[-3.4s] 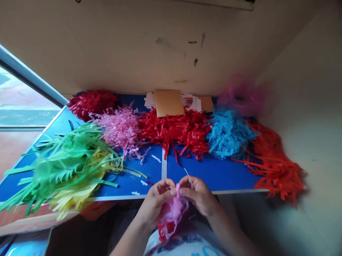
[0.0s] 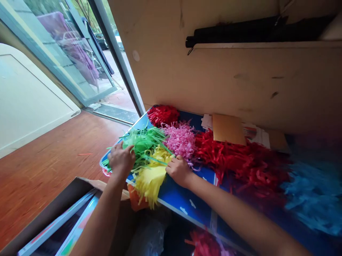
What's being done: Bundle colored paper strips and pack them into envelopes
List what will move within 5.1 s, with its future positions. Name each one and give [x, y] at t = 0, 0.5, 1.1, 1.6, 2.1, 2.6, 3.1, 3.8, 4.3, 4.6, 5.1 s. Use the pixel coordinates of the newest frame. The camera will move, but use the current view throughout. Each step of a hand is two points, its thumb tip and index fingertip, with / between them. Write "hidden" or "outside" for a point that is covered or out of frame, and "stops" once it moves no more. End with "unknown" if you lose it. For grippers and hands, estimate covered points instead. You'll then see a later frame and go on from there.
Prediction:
yellow fringed paper sheet: [151, 175] [161, 164] [158, 173] [159, 174] [186, 179] [225, 187] [229, 211] [228, 206] [228, 207] [230, 206] [234, 206]
left hand: [138, 149]/[138, 146] [158, 171]/[160, 169] [161, 161]/[155, 166] [163, 166]/[160, 165] unknown
right hand: [168, 167]/[169, 170] [165, 175]/[164, 175] [162, 185]/[164, 178] [161, 196]/[164, 180] [157, 203]/[161, 183] [306, 233]/[254, 191] [263, 241]/[248, 226] [251, 210]/[254, 218] [248, 207]/[254, 217] [248, 204]/[256, 212] [257, 222]/[252, 212]

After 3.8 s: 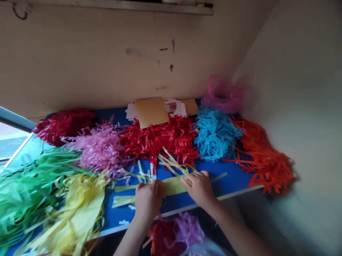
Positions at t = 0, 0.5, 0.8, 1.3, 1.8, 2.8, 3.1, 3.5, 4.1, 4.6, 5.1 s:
yellow fringed paper sheet: [171, 186] [172, 187] [172, 186] [173, 184] [171, 181] [172, 181] [173, 183] [174, 181] [172, 179] [171, 184] [170, 182]
left hand: [160, 184]/[160, 188] [160, 184]/[159, 191] [161, 185]/[164, 184] [164, 190]/[167, 189] [165, 184]/[165, 188] [166, 186]/[169, 187] [164, 187]/[163, 191] [164, 186]/[170, 186] [170, 185]/[171, 187] [163, 188]/[167, 189] [162, 186]/[165, 187]
right hand: [184, 179]/[186, 184] [182, 177]/[187, 183] [181, 176]/[187, 177] [187, 187]/[182, 181] [182, 175]/[186, 178] [181, 179]/[180, 182] [185, 178]/[187, 179] [183, 175]/[185, 176] [179, 177]/[180, 178] [178, 181]/[179, 183] [179, 178]/[180, 179]

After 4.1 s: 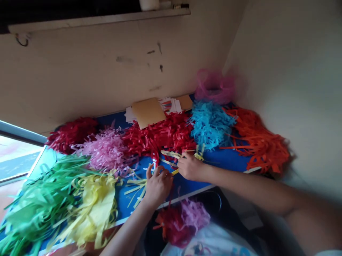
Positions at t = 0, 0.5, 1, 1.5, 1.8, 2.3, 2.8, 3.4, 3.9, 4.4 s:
yellow fringed paper sheet: [174, 172] [174, 176] [173, 175] [176, 192] [188, 217] [189, 204] [184, 190] [189, 196] [181, 208] [186, 207]
left hand: [172, 176]/[174, 178] [166, 180]/[170, 180] [166, 178]/[168, 179] [169, 191]/[175, 190] [177, 211]/[182, 209] [178, 195]/[185, 193] [186, 204]/[187, 206] [188, 194]/[192, 194] [178, 191]/[181, 196] [183, 190]/[186, 191]
right hand: [180, 168]/[181, 170] [180, 172]/[181, 175] [181, 170]/[181, 171] [178, 191]/[183, 192] [180, 208]/[182, 214] [186, 192]/[184, 189] [195, 182]/[194, 182] [193, 191]/[192, 195] [214, 151]/[209, 150] [194, 183]/[190, 183]

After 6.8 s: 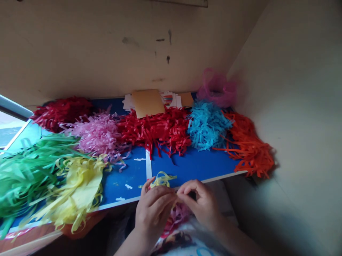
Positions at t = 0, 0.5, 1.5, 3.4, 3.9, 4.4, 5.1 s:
pink and red tassel bunch on a white tie: [175, 218] [175, 218] [158, 224] [179, 210] stops
yellow fringed paper sheet: [166, 191] [157, 207] [164, 209] [161, 214] stops
green fringed paper sheet: hidden hidden hidden outside outside [121, 174] [138, 163]
left hand: [171, 198]/[177, 200] [154, 195]/[152, 196] [157, 185]/[156, 185] outside outside [105, 154]/[105, 159] [124, 177]/[134, 156]
right hand: [180, 192]/[185, 196] [196, 196]/[198, 199] [176, 182]/[176, 188] unknown

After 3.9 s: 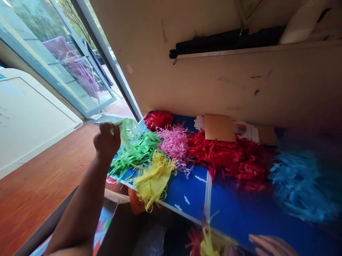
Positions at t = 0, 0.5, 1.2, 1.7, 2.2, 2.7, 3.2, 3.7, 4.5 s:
green fringed paper sheet: [126, 135] [210, 187] [224, 186] [242, 213] [238, 210] [234, 207] [232, 205] [236, 202] [232, 199]
left hand: [119, 130]/[115, 130] [206, 164]/[198, 167] [206, 190]/[227, 178] [231, 218]/[246, 216] [227, 213]/[228, 214] [224, 197]/[220, 201] [222, 197]/[218, 201] [228, 207]/[228, 210] [222, 195]/[218, 202]

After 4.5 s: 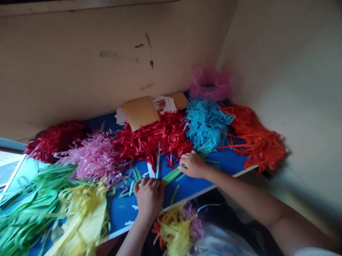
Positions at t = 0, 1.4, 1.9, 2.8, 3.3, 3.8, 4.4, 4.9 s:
green fringed paper sheet: [171, 176] [173, 173] [174, 172] [171, 173] [172, 172] [181, 211] [193, 213] [186, 213]
left hand: [162, 180]/[162, 188] [163, 177]/[161, 182] [163, 180]/[169, 178] [162, 176]/[162, 178] [164, 176]/[171, 174] [169, 222]/[177, 209] [180, 205]/[185, 199] unknown
right hand: [179, 166]/[182, 167] [182, 167]/[186, 167] [180, 168]/[183, 171] [180, 166]/[183, 168] [179, 167]/[182, 170] [178, 211]/[185, 219] [181, 202]/[182, 199] [203, 149]/[200, 150]

